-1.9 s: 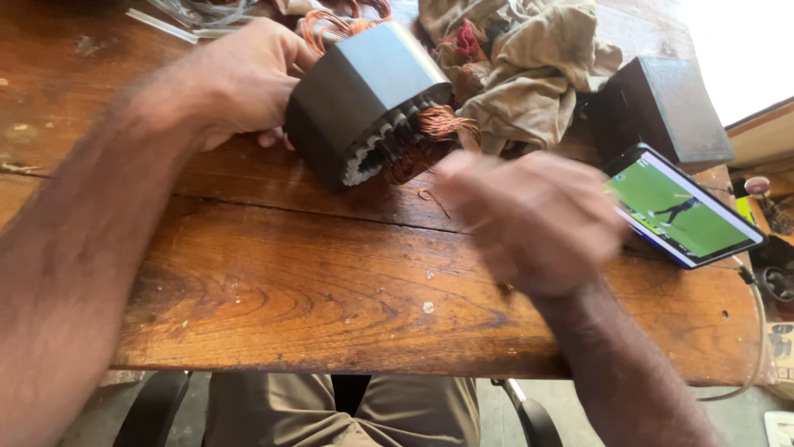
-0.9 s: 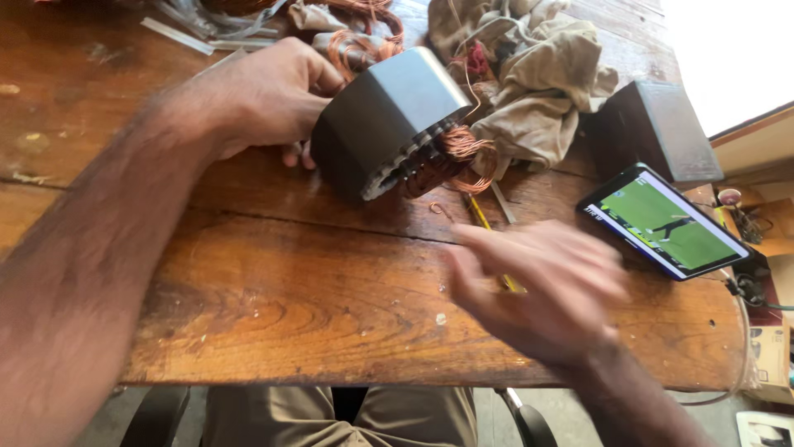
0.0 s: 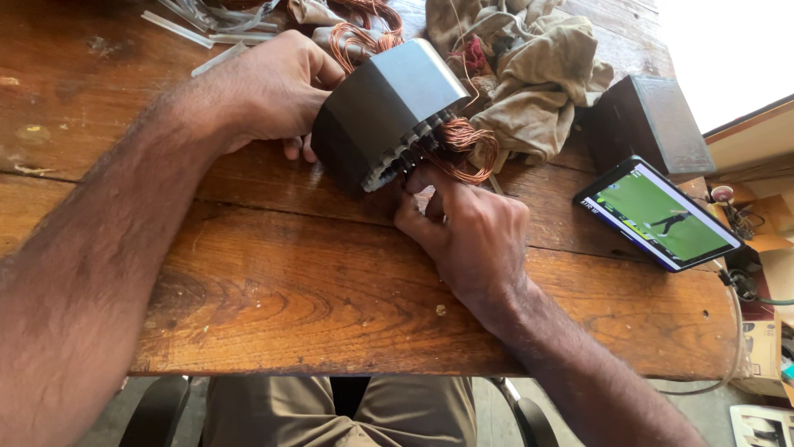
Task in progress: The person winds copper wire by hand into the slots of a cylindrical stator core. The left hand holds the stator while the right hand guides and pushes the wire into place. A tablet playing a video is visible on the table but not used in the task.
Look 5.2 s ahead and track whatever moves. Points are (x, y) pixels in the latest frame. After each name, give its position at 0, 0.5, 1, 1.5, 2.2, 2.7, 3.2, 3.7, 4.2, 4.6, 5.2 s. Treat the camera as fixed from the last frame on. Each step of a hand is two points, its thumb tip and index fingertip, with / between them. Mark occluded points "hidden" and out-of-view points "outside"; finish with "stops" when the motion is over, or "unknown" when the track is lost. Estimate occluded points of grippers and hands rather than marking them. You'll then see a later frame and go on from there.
dark metal stator core with copper windings: (388, 115) (385, 115) (384, 117) (382, 117) (379, 116) (373, 116) (377, 117) (377, 117) (373, 117) (373, 117) (361, 119)
left hand: (371, 109)/(359, 126) (361, 108)/(357, 124) (367, 103)/(359, 114) (368, 109)/(372, 104) (365, 128)/(356, 128) (358, 129)/(357, 111) (372, 122)/(372, 95) (351, 120)/(353, 110) (356, 103)/(356, 91) (334, 76)/(354, 58) (333, 102)/(376, 34)
right hand: (400, 203)/(417, 182) (397, 205)/(415, 177) (399, 199)/(417, 175) (402, 196)/(417, 173) (411, 181)/(419, 166) (405, 174)/(415, 159) (403, 182)/(422, 184) (408, 181)/(421, 179) (401, 183)/(419, 175) (412, 182)/(428, 193) (402, 189)/(396, 139)

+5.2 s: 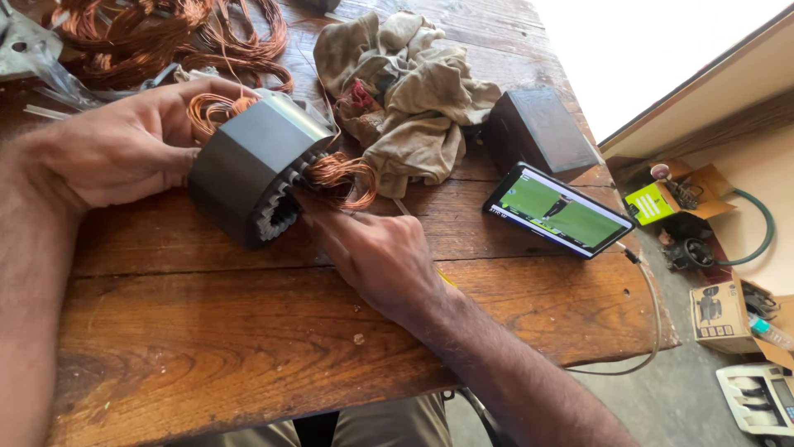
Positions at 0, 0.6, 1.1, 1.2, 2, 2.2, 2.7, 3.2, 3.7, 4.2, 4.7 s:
left hand: (227, 160)/(268, 90) (229, 154)/(264, 96) (209, 152)/(254, 88) (210, 151)/(254, 92) (223, 138)/(283, 82) (231, 133)/(289, 84) (237, 149)/(300, 80) (243, 159)/(293, 93) (246, 156)/(288, 95) (251, 159)/(289, 90) (244, 158)/(275, 96)
right hand: (314, 228)/(294, 184) (323, 235)/(294, 195) (339, 224)/(341, 213) (342, 220)/(346, 211) (312, 202)/(324, 173) (317, 203)/(314, 185) (309, 208)/(296, 187) (307, 212)/(328, 195) (309, 205)/(311, 191) (307, 216)/(313, 199) (310, 219)/(318, 195)

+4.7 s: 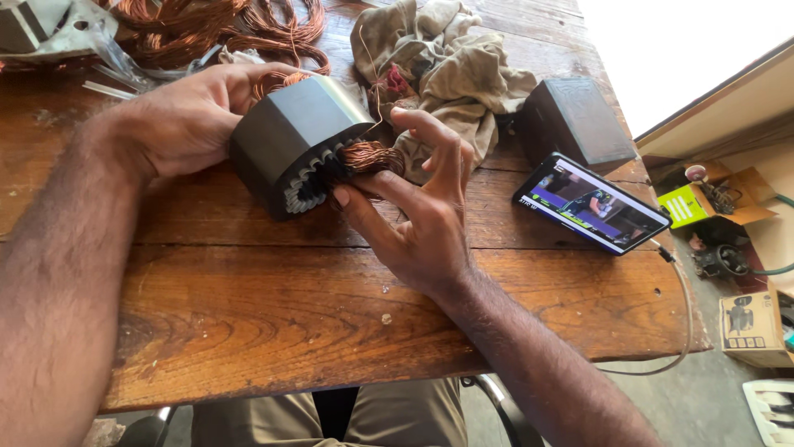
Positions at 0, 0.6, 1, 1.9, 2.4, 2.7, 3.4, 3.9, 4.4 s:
left hand: (283, 138)/(312, 79) (285, 134)/(321, 83) (285, 135)/(318, 86) (285, 125)/(319, 80) (281, 133)/(307, 77) (279, 134)/(307, 82) (277, 135)/(303, 82) (275, 142)/(296, 83) (295, 132)/(327, 69)
right hand: (343, 200)/(352, 177) (343, 197)/(350, 177) (345, 198)/(351, 174) (345, 199)/(348, 174) (345, 199)/(350, 177) (344, 199)/(350, 176) (344, 200)/(352, 179) (344, 200)/(352, 179) (347, 200)/(325, 176)

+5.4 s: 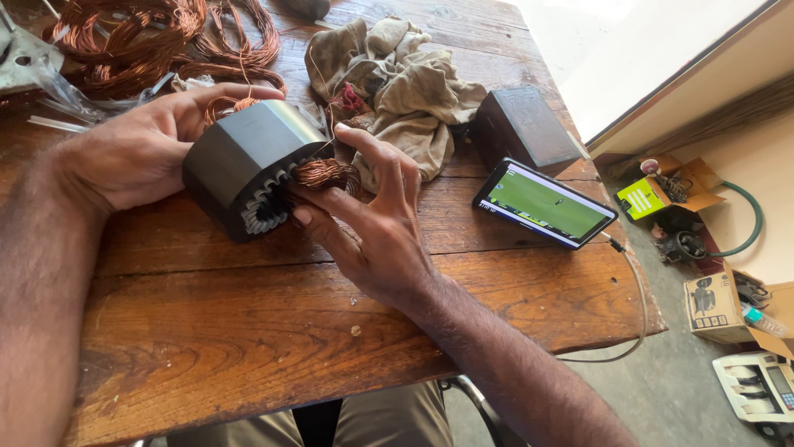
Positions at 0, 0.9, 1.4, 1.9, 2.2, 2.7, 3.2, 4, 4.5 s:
left hand: (232, 159)/(282, 87) (241, 157)/(279, 89) (251, 126)/(273, 97) (243, 121)/(265, 75) (242, 159)/(246, 159) (252, 154)/(268, 163) (255, 132)/(246, 158) (168, 108)/(258, 145) (224, 162)/(255, 152)
right hand: (304, 216)/(298, 189) (314, 211)/(286, 194) (308, 210)/(319, 193) (313, 217)/(325, 198) (294, 215)/(308, 187) (278, 195)/(312, 197) (282, 206)/(307, 194) (289, 221)/(303, 145) (281, 208)/(290, 138)

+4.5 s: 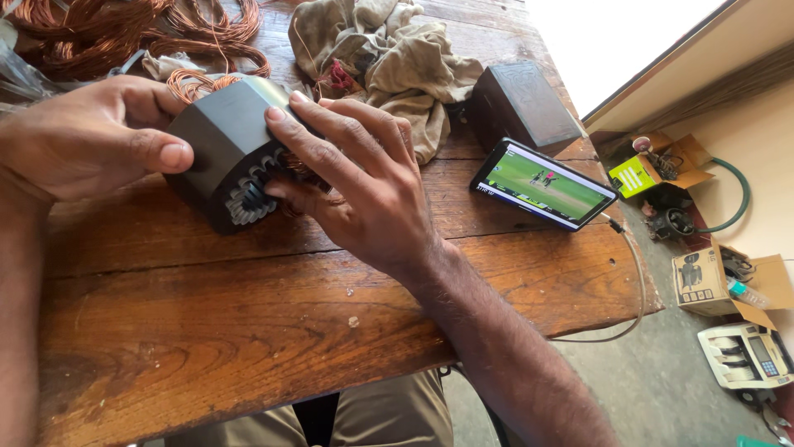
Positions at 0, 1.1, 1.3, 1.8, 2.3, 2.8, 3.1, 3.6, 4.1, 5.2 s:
left hand: (206, 148)/(239, 136) (225, 151)/(237, 139) (225, 146)/(227, 139) (229, 135)/(226, 119) (217, 133)/(210, 134) (217, 133)/(207, 135) (221, 138)/(214, 130) (231, 155)/(228, 145) (224, 150)/(212, 155) (214, 147)/(199, 154)
right hand: (269, 196)/(276, 120) (292, 228)/(290, 210) (292, 229)/(307, 219) (295, 221)/(315, 226) (282, 229)/(304, 215) (286, 228)/(310, 216) (278, 238)/(304, 219) (303, 233)/(314, 216) (296, 227)/(306, 210) (305, 220)/(314, 200)

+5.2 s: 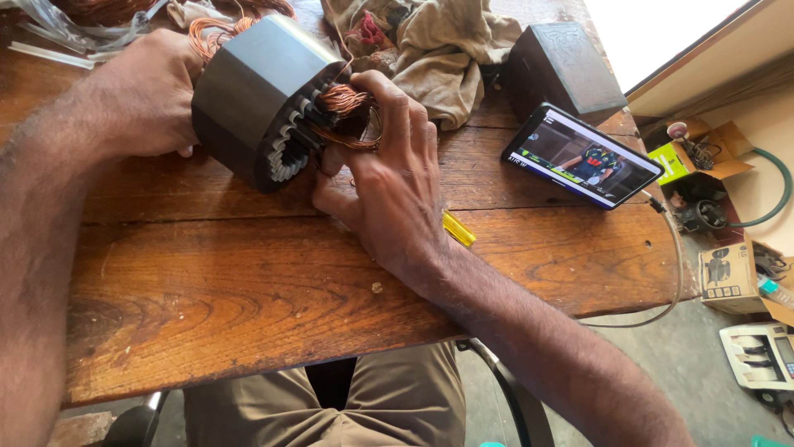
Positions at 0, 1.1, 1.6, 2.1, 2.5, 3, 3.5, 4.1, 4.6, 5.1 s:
left hand: (238, 105)/(223, 113) (254, 105)/(245, 105) (258, 114)/(259, 117) (266, 108)/(258, 136) (267, 110)/(263, 134) (262, 95)/(254, 117) (227, 54)/(243, 53) (222, 27)/(235, 24) (226, 104)/(246, 38) (268, 89)/(267, 6)
right hand: (328, 184)/(339, 163) (328, 175)/(326, 160) (327, 172)/(328, 154) (312, 169)/(321, 156) (307, 170)/(316, 150) (303, 176)/(322, 161) (299, 176)/(319, 157) (315, 164)/(366, 175) (343, 151)/(367, 127) (329, 140)/(384, 65)

